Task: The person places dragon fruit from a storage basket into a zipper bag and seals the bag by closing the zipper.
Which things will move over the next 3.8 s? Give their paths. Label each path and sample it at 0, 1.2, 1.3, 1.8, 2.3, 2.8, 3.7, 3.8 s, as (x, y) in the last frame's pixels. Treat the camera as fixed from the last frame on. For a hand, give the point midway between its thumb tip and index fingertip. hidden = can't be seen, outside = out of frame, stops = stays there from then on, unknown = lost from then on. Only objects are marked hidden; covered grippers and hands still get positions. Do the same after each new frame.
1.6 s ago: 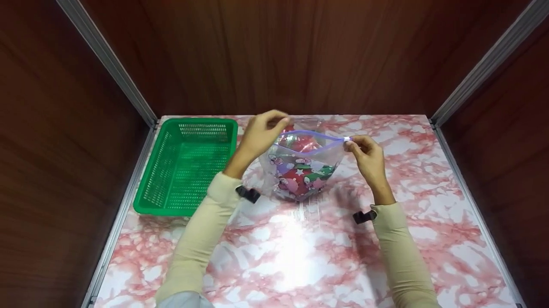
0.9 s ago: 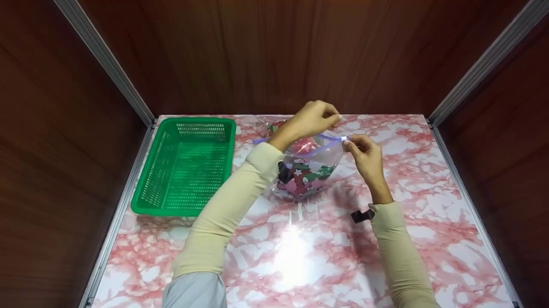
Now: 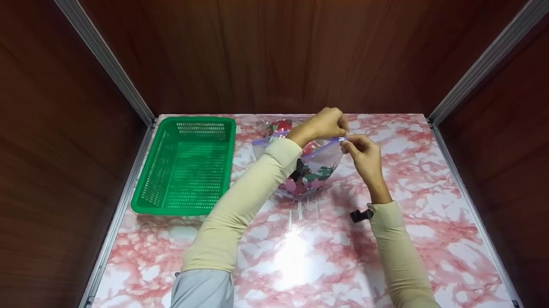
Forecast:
left hand: (350, 132) (349, 136) (349, 136) (348, 137) (342, 137) (335, 136) (320, 134) (317, 135)

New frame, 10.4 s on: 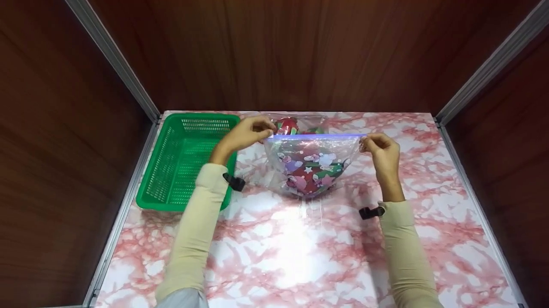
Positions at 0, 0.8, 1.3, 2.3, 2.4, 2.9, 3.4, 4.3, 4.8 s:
patterned zipper bag with purple seal: (311, 165) (311, 165) (312, 166) (314, 167) (314, 167) (315, 168) (316, 166) (323, 155) (328, 151)
left hand: (278, 129) (284, 156) (293, 161) (294, 158) (295, 158) (294, 168) (293, 175) (301, 173) (309, 172)
right hand: (367, 135) (368, 135) (370, 137) (345, 162) (341, 167) (330, 176) (332, 175) (339, 170) (348, 162)

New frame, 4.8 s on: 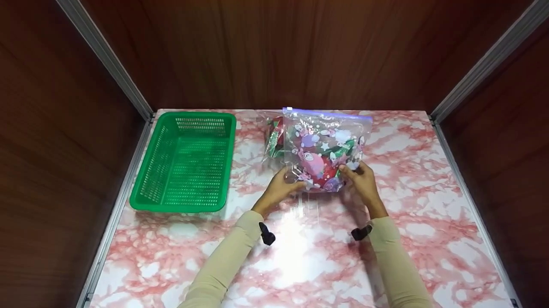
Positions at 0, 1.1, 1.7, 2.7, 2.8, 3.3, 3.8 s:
patterned zipper bag with purple seal: (325, 151) (338, 138) (348, 128) (355, 126) (354, 127) (350, 134) (348, 138)
left hand: (306, 171) (318, 157) (327, 146) stops
right hand: (345, 161) (359, 155) (368, 146) (375, 140) stops

